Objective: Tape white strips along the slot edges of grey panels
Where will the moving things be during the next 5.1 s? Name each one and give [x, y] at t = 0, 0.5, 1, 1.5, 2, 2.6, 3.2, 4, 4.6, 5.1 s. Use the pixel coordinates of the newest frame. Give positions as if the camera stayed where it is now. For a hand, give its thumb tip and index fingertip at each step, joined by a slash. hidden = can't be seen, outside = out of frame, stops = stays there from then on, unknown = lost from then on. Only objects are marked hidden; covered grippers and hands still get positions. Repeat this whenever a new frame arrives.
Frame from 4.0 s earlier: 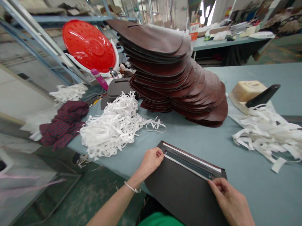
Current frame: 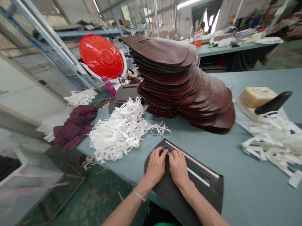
grey slotted panel with brown back: [183, 187] [183, 187] [183, 187] [183, 187] [183, 187] [183, 187] [183, 187] [188, 174] [186, 164] [186, 164]
white tape strip: [188, 169] [188, 170] [188, 169] [189, 170] [183, 168] [191, 174] [187, 171] [182, 166] stops
white tape strip: hidden hidden hidden hidden hidden hidden hidden hidden [168, 136] [185, 176]
left hand: [164, 157]/[168, 150] [164, 157]/[168, 149] [163, 156]/[168, 152] [166, 159]/[171, 156] [166, 159]/[171, 156] [173, 171]/[173, 157] [183, 178]/[183, 165] [180, 169]/[188, 161] [158, 135]/[161, 132] [166, 168]/[168, 173]
right hand: [171, 158]/[169, 155] [171, 158]/[169, 155] [171, 159]/[169, 156] [174, 160]/[171, 158] [201, 188]/[195, 179] [176, 166]/[173, 161] [211, 199]/[203, 188] [183, 183]/[177, 181] [182, 143]/[179, 144] [205, 174]/[204, 175]

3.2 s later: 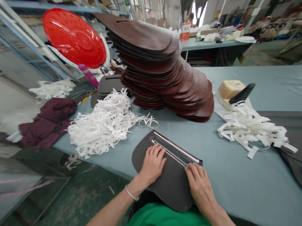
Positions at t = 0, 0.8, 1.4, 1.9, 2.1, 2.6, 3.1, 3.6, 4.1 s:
grey slotted panel with brown back: [168, 172] [172, 156] [168, 148] stops
white tape strip: [172, 155] [164, 150] stops
white tape strip: hidden hidden [155, 126] [170, 160] [168, 166] [171, 157] [167, 160] [166, 158] [166, 158]
left hand: [168, 161]/[168, 150] [165, 154]/[172, 147] [145, 126]/[148, 123] [152, 154]/[154, 158] [140, 157]/[143, 162] [166, 162]/[165, 148] [148, 155]/[149, 157] [144, 149]/[145, 152] [144, 150]/[145, 152]
right hand: [190, 175]/[185, 167] [168, 165]/[162, 164] [168, 131]/[165, 132] [186, 156]/[186, 157] [190, 165]/[190, 167] [184, 164]/[185, 165] [186, 164]/[185, 166] [185, 165]/[187, 167] [185, 165]/[187, 169]

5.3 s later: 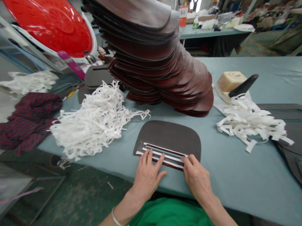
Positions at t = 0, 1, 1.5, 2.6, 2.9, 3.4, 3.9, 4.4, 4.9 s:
white tape strip: [166, 157] [161, 154] [166, 158] [161, 154] [160, 152] stops
left hand: [164, 171]/[162, 154] [147, 158]/[147, 150] [143, 156]/[146, 146] [144, 150]/[148, 143] [170, 166]/[175, 160] [168, 168]/[176, 163] [168, 168]/[176, 164] [167, 169]/[176, 163] [170, 168]/[177, 161]
right hand: [186, 164]/[181, 161] [175, 156]/[176, 158] [148, 151]/[144, 150] [184, 165]/[179, 161] [185, 164]/[180, 163] [178, 158]/[178, 161] [183, 166]/[179, 164] [185, 168]/[179, 166] [185, 168]/[177, 164]

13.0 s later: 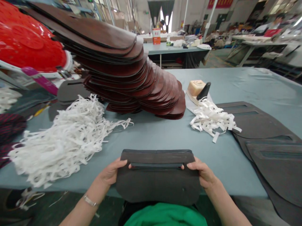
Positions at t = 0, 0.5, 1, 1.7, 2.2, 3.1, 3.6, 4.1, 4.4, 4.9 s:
grey slotted panel with brown back: [158, 176] [160, 166] [154, 161] [158, 175] stops
white tape strip: hidden hidden hidden [132, 134] [153, 143] [157, 159] stops
left hand: [129, 163]/[130, 163] [134, 161]/[136, 155] [127, 146]/[124, 140] [112, 130]/[117, 126] [148, 143]/[149, 145] [132, 160]/[135, 161] [132, 160]/[134, 161] [135, 162]/[139, 159] [144, 171]/[147, 159] [158, 169]/[160, 157]

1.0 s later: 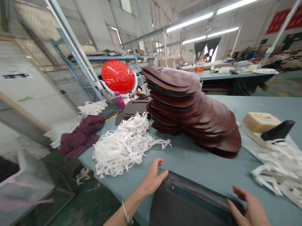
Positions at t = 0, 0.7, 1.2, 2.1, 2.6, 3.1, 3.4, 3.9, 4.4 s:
grey slotted panel with brown back: [193, 206] outside stops
white tape strip: hidden [172, 158] [197, 181] [198, 207] [199, 205] [200, 206] [200, 205] [198, 204] [191, 202]
left hand: [167, 171]/[164, 162] [154, 147]/[158, 145] [192, 179]/[191, 181] [168, 190]/[170, 193] [168, 190]/[170, 193] [171, 195]/[175, 193] [180, 214]/[186, 198] [200, 224]/[203, 204] [179, 195]/[180, 185]
right hand: [222, 193]/[225, 184] [189, 164]/[190, 168] [207, 184]/[206, 189] [231, 225]/outside [232, 224]/outside [235, 225]/outside [238, 225]/outside outside/[219, 212] [210, 224]/[207, 221]

